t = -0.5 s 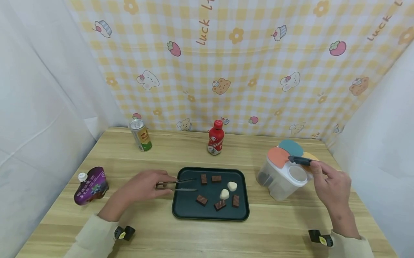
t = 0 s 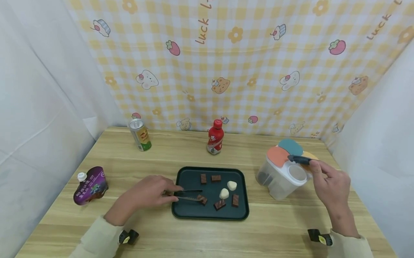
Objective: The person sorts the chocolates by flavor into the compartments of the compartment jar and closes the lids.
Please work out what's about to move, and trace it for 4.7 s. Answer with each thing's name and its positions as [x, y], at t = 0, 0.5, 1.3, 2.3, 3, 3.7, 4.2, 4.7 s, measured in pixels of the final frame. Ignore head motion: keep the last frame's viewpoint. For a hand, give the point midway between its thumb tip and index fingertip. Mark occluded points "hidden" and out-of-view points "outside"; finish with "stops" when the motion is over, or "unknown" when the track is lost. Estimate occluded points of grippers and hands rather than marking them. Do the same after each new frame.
metal tongs: [177, 194] [177, 197] [179, 197] [203, 177] [263, 170] [268, 172] [258, 171] [225, 183]
brown chocolate piece: [202, 200] [202, 200] [204, 200] [229, 175] [289, 168] hidden hidden hidden
left hand: [177, 197] [178, 199] [178, 200] [202, 180] [258, 173] [267, 173] [259, 173] [228, 186]

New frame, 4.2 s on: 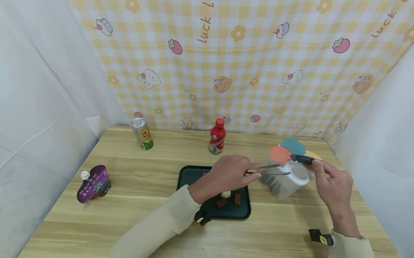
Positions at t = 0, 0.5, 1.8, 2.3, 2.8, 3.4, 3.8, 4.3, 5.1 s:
metal tongs: [260, 171] [228, 183] [199, 203] [199, 202] [208, 200] [251, 184] [272, 171] [271, 171] [247, 182]
brown chocolate piece: [222, 203] [222, 203] [222, 203] [222, 202] [229, 200] [278, 184] [297, 170] hidden hidden
left hand: [261, 173] [230, 185] [199, 204] [199, 205] [206, 202] [247, 186] [267, 175] [270, 173] [252, 183]

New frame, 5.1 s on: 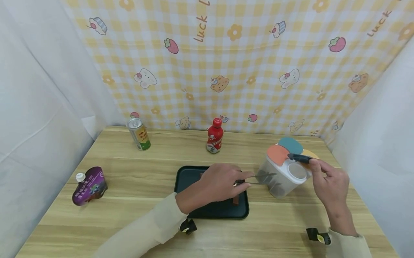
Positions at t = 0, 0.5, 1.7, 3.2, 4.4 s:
metal tongs: [245, 181] [225, 191] [214, 198] [232, 186] [270, 171]
brown chocolate piece: [235, 200] [235, 200] [235, 200] [256, 185] [297, 169]
left hand: [250, 182] [226, 192] [214, 199] [232, 188] [272, 173]

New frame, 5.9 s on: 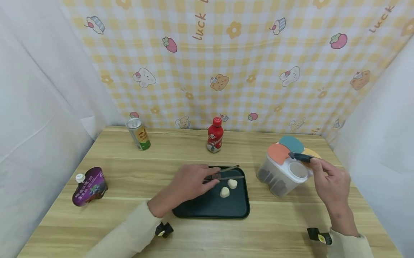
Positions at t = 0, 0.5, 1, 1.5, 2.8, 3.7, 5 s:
metal tongs: [215, 176] [191, 178] [181, 180] [181, 181] [233, 174] [273, 171] [235, 177]
brown chocolate piece: [204, 177] [204, 177] [204, 177] [203, 177] [261, 170] [299, 168] hidden
left hand: [217, 178] [191, 181] [183, 183] [182, 183] [237, 175] [275, 173] [237, 179]

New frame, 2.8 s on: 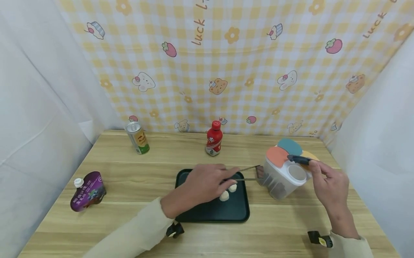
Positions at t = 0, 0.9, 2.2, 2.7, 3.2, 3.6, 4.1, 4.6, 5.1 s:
metal tongs: [233, 176] [272, 173] [235, 179] [204, 182] [192, 181] [190, 182] [190, 181] [209, 177] [253, 175]
brown chocolate piece: [260, 172] [298, 170] hidden hidden hidden hidden hidden hidden hidden
brown chocolate piece: [216, 179] [216, 179] [216, 179] [216, 179] [216, 179] [215, 179] [215, 179] [236, 174] [279, 173]
left hand: [236, 178] [275, 175] [237, 181] [206, 183] [194, 184] [194, 184] [194, 184] [213, 180] [251, 178]

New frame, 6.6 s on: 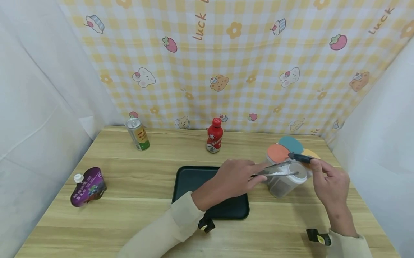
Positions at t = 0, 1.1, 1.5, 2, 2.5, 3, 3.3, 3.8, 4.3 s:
metal tongs: [269, 171] [179, 180] [166, 182] [164, 182] stops
dark blue jar lid flap: [299, 158] [300, 157] [300, 158] [300, 158] [300, 157] [300, 159] [300, 162] [300, 169] [299, 170]
left hand: [265, 174] [179, 181] [165, 187] [164, 188] [181, 173] [255, 174] [283, 169] [291, 175] [289, 178]
right hand: [312, 159] [311, 159] [311, 160] [311, 160] [310, 160] [310, 160] [305, 164] [301, 170] [302, 170]

